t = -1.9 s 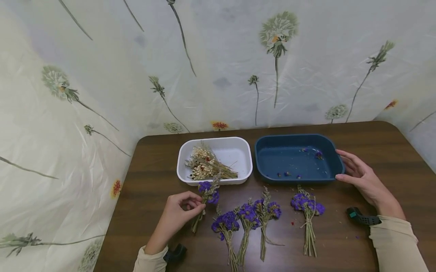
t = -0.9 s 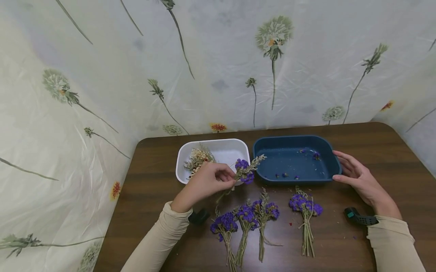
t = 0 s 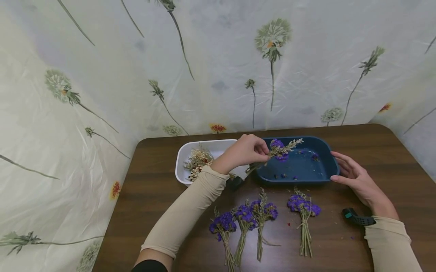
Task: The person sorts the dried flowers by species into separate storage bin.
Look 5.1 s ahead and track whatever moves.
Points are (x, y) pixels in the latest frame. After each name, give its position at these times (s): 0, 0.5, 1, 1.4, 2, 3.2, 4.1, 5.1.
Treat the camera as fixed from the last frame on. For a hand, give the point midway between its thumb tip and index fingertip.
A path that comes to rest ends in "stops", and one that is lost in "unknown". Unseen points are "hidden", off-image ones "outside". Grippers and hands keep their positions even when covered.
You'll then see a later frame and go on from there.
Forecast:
purple dried flower bunch: (274, 153) (283, 155) (288, 153) (290, 156) (289, 159) (286, 161) stops
left hand: (275, 157) (284, 158) (290, 155) (291, 158) (289, 162) (285, 153) (244, 184) (232, 230)

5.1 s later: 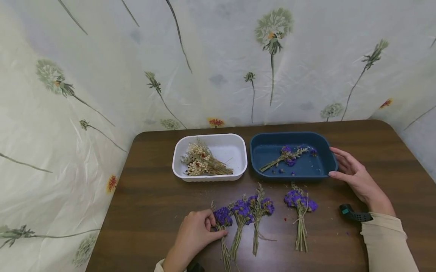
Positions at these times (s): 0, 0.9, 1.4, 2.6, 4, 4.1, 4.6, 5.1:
purple dried flower bunch: (222, 224) (208, 207) (208, 205) (211, 196) (253, 165) (256, 164) (273, 152) (289, 147)
left hand: (229, 226) (213, 209) (211, 207) (214, 200) (251, 169) (255, 167) (270, 155) (287, 149)

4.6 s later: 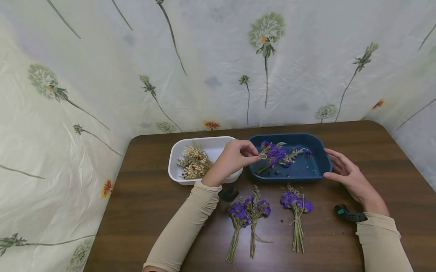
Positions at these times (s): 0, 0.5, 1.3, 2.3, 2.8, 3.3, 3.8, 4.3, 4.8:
purple dried flower bunch: (268, 153) (284, 148) (293, 149) (291, 154) stops
left hand: (266, 157) (282, 150) (291, 147) (288, 150) (283, 149) (278, 149) (272, 163) (256, 185) (245, 211)

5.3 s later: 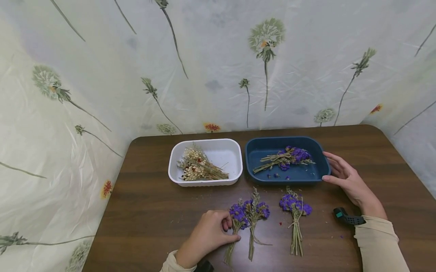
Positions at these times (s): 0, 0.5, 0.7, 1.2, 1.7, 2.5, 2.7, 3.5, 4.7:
purple dried flower bunch: (237, 221) (232, 212) (228, 209) (228, 208) (227, 205) (229, 198) (230, 196) (248, 180) (269, 159)
left hand: (243, 230) (234, 216) (229, 210) (230, 209) (229, 206) (229, 201) (231, 200) (248, 184) (269, 161)

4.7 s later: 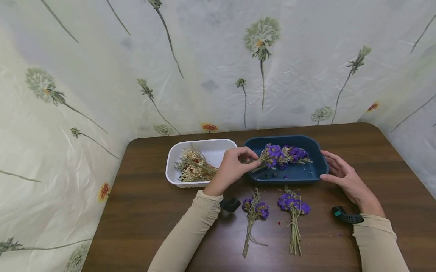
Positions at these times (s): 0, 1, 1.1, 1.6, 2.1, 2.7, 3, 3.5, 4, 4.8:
purple dried flower bunch: (267, 158) (286, 153) (287, 153) (285, 153) (283, 152) (278, 151) stops
left hand: (267, 161) (287, 154) (287, 152) (285, 152) (283, 154) (278, 150) (275, 150) (269, 155) (263, 177) (260, 208)

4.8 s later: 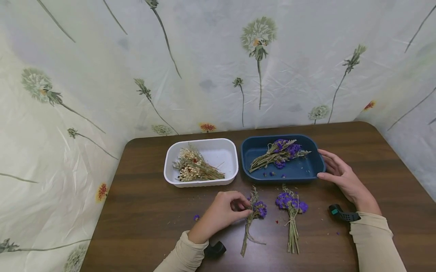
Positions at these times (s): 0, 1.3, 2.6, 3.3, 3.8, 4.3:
purple dried flower bunch: (252, 215) (251, 214) (257, 209) (266, 192) (276, 174) (283, 161)
left hand: (258, 206) (252, 212) (258, 207) (264, 191) (274, 174) (281, 164)

